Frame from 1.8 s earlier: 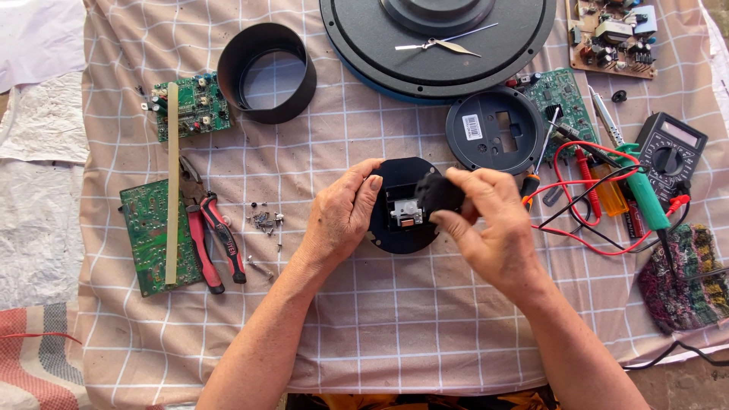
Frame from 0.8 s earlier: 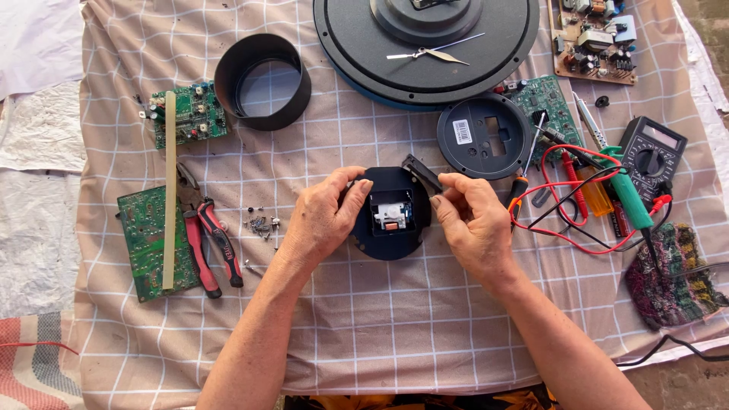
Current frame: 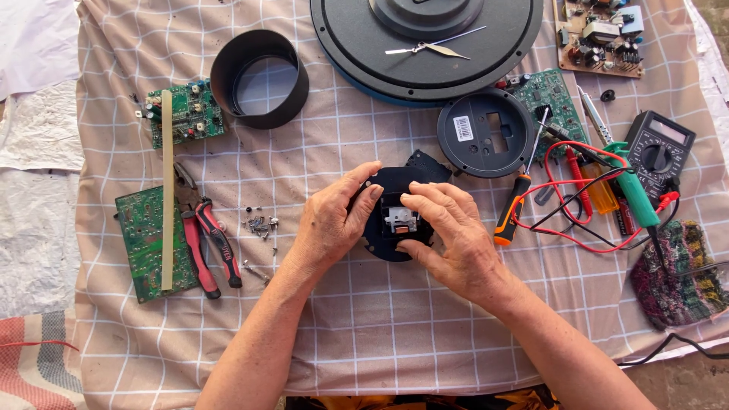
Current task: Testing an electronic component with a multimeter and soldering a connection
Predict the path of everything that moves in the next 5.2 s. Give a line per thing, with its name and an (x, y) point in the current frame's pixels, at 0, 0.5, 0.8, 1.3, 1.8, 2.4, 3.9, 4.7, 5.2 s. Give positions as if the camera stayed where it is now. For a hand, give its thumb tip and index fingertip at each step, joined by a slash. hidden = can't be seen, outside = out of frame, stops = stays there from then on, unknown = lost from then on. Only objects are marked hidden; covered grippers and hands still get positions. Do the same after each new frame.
left hand: (376, 188)/(380, 164) (379, 188)/(382, 163) (372, 186)/(367, 159) (393, 219)/(382, 169) (392, 213)/(382, 169) (388, 208)/(379, 169) (378, 201)/(378, 171) (378, 201)/(379, 170) (386, 205)/(387, 172)
right hand: (400, 240)/(404, 195) (405, 239)/(409, 191) (405, 240)/(411, 191) (408, 238)/(412, 190) (428, 221)/(429, 183) (416, 225)/(410, 204) (420, 225)/(409, 215) (420, 215)/(417, 204) (424, 213)/(414, 207)

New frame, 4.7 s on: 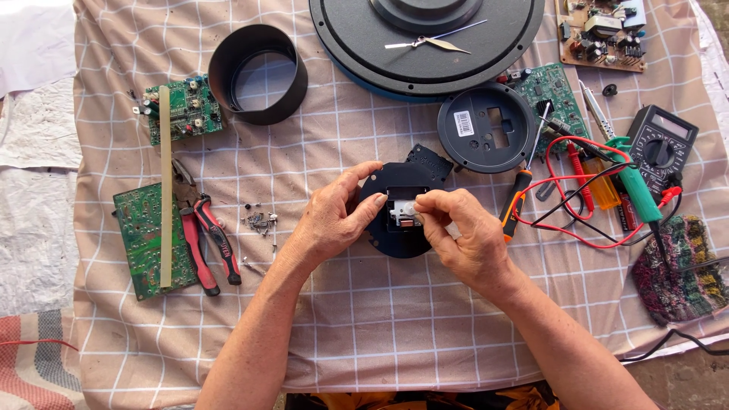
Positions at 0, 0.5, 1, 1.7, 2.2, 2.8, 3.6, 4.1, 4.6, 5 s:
right hand: (421, 213)/(417, 202) (425, 211)/(414, 204) (428, 215)/(418, 214) (429, 212)/(420, 209) (446, 200)/(441, 194) (439, 207)/(436, 197) (433, 208)/(426, 203) stops

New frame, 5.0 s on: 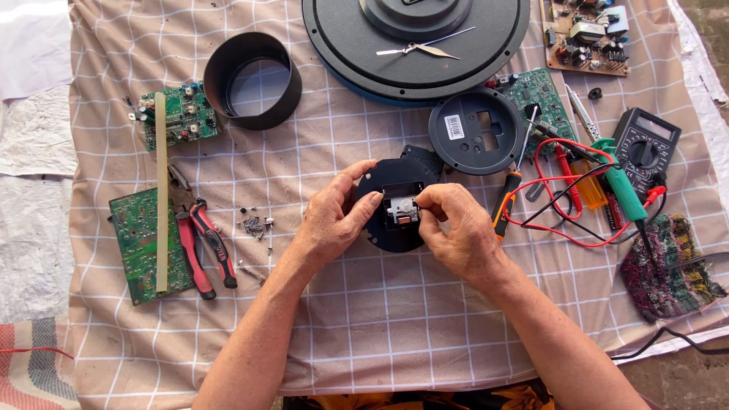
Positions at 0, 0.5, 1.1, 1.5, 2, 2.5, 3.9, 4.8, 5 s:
left hand: (377, 197)/(374, 167) (378, 197)/(375, 167) (381, 198)/(379, 167) (380, 199)/(377, 168) (376, 193)/(377, 167) (375, 191)/(376, 164) (359, 186)/(370, 168) (380, 202)/(375, 165) (380, 202)/(377, 164)
right hand: (427, 209)/(421, 201) (427, 208)/(420, 199) (427, 211)/(422, 197) (429, 211)/(425, 199) (432, 210)/(431, 201) (431, 210)/(435, 195) (429, 219)/(431, 204) (406, 229)/(420, 190) (401, 234)/(409, 182)

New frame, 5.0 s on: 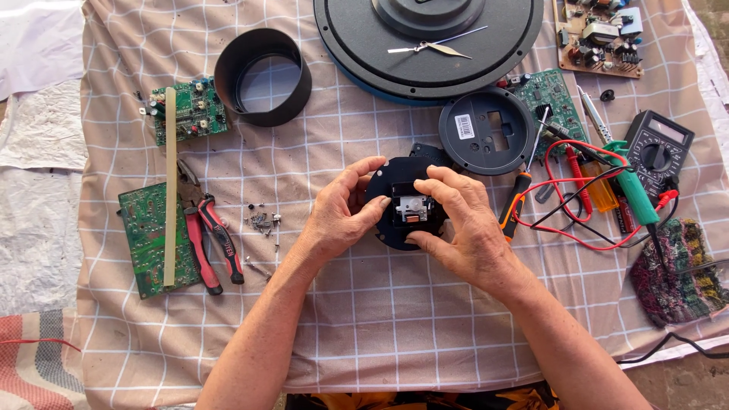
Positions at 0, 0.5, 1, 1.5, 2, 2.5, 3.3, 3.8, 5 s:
green-handled soldering iron: (625, 173) (625, 173) (625, 173) (625, 173) (625, 173) (625, 173) (625, 173) (625, 169) (521, 281)
red multimeter test lead: (554, 183) (554, 183) (554, 183) (554, 183) (554, 183) (542, 172) (513, 195) (490, 190) (490, 190)
left hand: (388, 200)/(386, 162) (390, 203)/(388, 164) (391, 203)/(389, 164) (389, 203)/(387, 166) (386, 203)/(386, 165) (389, 203)/(386, 167) (382, 203)/(381, 168) (384, 201)/(382, 168) (472, 298)/(474, 265)
right hand: (410, 233)/(419, 180) (415, 231)/(421, 183) (416, 231)/(422, 185) (415, 233)/(422, 188) (413, 230)/(421, 186) (584, 137)/(590, 137) (478, 220)/(485, 211) (663, 180)/(684, 168) (592, 317)/(586, 278)

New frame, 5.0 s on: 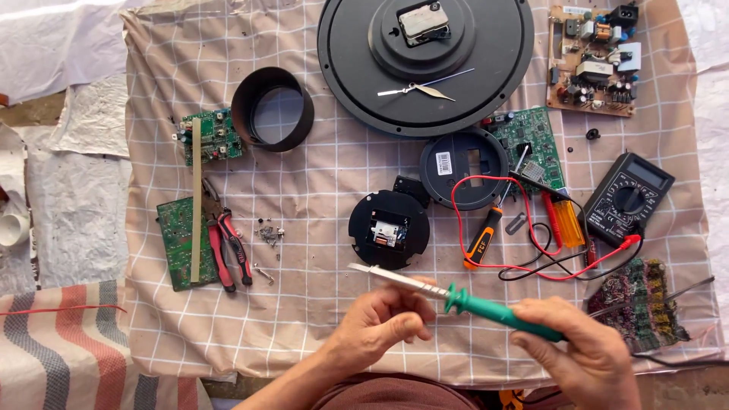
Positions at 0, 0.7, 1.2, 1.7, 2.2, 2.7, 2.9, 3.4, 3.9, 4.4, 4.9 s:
round black plate with clock mechanism: (388, 230) (388, 230) (386, 230) (381, 238) (393, 247) (393, 233) stops
green-handled soldering iron: (473, 304) (490, 320) (490, 301) (507, 280) (459, 247) (474, 254) (466, 257) (514, 297) (497, 291) stops
left hand: (417, 321)/(432, 289) (449, 308)/(464, 311) (391, 282)/(371, 214) (400, 281)/(380, 214) (421, 290)/(401, 236) (409, 274)/(377, 219) stops
right hand: (517, 343)/(518, 312) (511, 347)/(499, 298) (501, 330)/(502, 295) (509, 296)/(521, 278) (453, 266)/(465, 243) (463, 272)/(479, 252) (464, 275)/(473, 255) (522, 310)/(523, 298) (503, 303)/(506, 290) (501, 297)/(504, 285) (499, 297)/(503, 285)

